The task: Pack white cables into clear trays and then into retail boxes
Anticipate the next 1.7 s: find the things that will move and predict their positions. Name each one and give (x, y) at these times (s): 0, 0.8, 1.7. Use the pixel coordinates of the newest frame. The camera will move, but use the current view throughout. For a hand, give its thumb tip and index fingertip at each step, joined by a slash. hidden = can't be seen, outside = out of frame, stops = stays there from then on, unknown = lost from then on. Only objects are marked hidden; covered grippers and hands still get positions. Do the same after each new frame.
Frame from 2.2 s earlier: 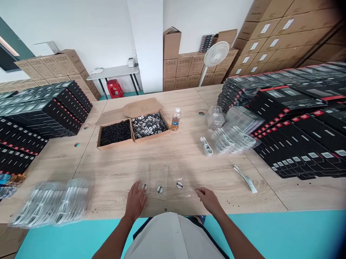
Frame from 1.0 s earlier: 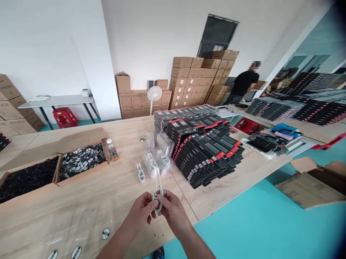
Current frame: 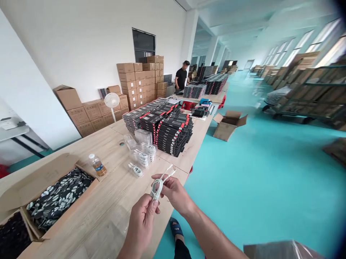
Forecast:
coiled white cable: (158, 187) (144, 209) (142, 192)
left hand: (158, 199)/(161, 205) (133, 213)/(134, 232) (134, 200)/(136, 214)
right hand: (155, 184)/(152, 179) (156, 196)/(155, 200) (148, 194)/(148, 206)

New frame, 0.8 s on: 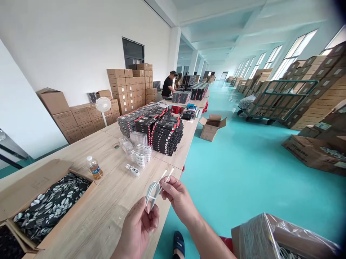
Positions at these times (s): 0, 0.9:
coiled white cable: (155, 191) (149, 181)
left hand: (147, 195)/(148, 211) (144, 187)/(146, 201)
right hand: (164, 180)/(163, 184) (156, 181)/(156, 192)

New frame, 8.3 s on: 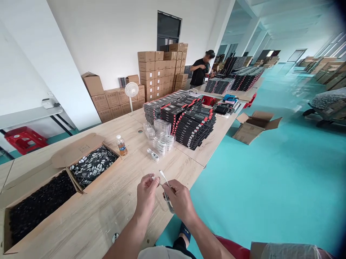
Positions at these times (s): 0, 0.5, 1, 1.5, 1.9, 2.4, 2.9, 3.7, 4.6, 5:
coiled white cable: (168, 193) (166, 196) (161, 197) (155, 195) (157, 193) (157, 196) (161, 200) (157, 194) (160, 198) (161, 206)
clear plastic tray with sticker: (164, 193) (164, 194) (158, 193) (154, 194) (154, 188) (156, 190) (158, 195) (157, 194) (159, 198) (160, 201)
left hand: (158, 177)/(157, 177) (158, 182)/(144, 169) (155, 178)/(154, 183) (151, 174)/(148, 182) (152, 174)/(150, 177) (153, 175)/(151, 174) (159, 178)/(156, 180) (151, 172)/(148, 176) (153, 177)/(152, 180) (160, 182)/(156, 185)
right hand: (162, 184)/(164, 194) (162, 184)/(166, 194) (155, 187)/(161, 195) (155, 190)/(157, 193) (158, 182)/(157, 187) (157, 183)/(159, 188) (161, 188)/(164, 194) (164, 204)/(158, 189) (162, 211)/(164, 206) (163, 197)/(164, 198)

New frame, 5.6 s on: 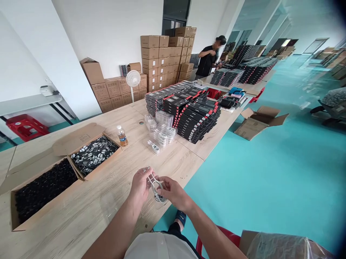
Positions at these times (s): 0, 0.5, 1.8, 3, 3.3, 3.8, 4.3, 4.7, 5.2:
coiled white cable: (156, 189) (155, 184) (162, 202) (169, 214) (168, 182) (164, 195) (165, 198) (156, 189) (158, 182)
clear plastic tray with sticker: (156, 189) (155, 185) (162, 198) (172, 208) (169, 177) (166, 192) (166, 194) (156, 190) (158, 182)
left hand: (154, 167)/(151, 172) (158, 180)/(154, 168) (166, 178)/(162, 175) (180, 204)/(176, 184) (170, 185)/(167, 171) (172, 184)/(171, 180) (170, 183)/(171, 177) (157, 170)/(155, 170) (154, 164)/(153, 163)
right hand: (156, 188)/(156, 183) (157, 188)/(158, 180) (172, 185)/(166, 173) (184, 193)/(190, 203) (172, 179)/(176, 189) (170, 175)/(168, 176) (169, 172)/(168, 165) (161, 198)/(164, 172) (166, 190)/(164, 175)

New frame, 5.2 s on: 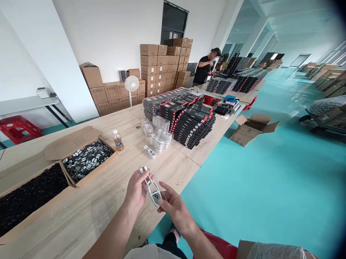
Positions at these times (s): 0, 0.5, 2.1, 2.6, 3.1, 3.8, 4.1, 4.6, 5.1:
coiled white cable: (152, 189) (155, 187) (146, 177) stops
clear plastic tray with sticker: (152, 189) (155, 187) (146, 177) stops
coiled white cable: hidden hidden hidden hidden outside outside outside (172, 202) (165, 162)
left hand: (149, 171)/(148, 169) (154, 182)/(151, 168) unknown
right hand: (160, 199)/(159, 182) (159, 196)/(158, 185) outside outside outside outside outside (172, 198)/(173, 191) (176, 150)/(170, 157)

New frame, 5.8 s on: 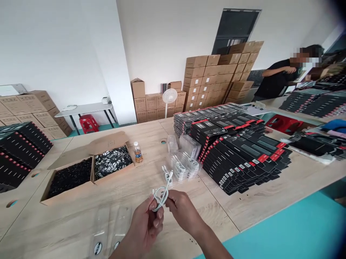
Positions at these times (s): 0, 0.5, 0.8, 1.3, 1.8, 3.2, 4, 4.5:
coiled white cable: (161, 196) (122, 208) (116, 205) (121, 197) (124, 193) (149, 212) (133, 209) (130, 211)
clear plastic tray with sticker: (121, 230) hidden hidden hidden hidden hidden (139, 209) (139, 208)
left hand: (155, 191)/(152, 207) (116, 200)/(114, 216) (110, 199)/(109, 214) (121, 193)/(121, 206) (119, 194)/(120, 208) (136, 216)/(134, 207) (124, 193)/(126, 197) (119, 195)/(112, 182)
right hand: (166, 195)/(162, 204) (129, 197)/(128, 198) (125, 194)/(125, 198) (126, 185)/(125, 191) (123, 191)/(125, 185) (142, 223)/(144, 219) (131, 198)/(132, 205) (127, 198)/(128, 203)

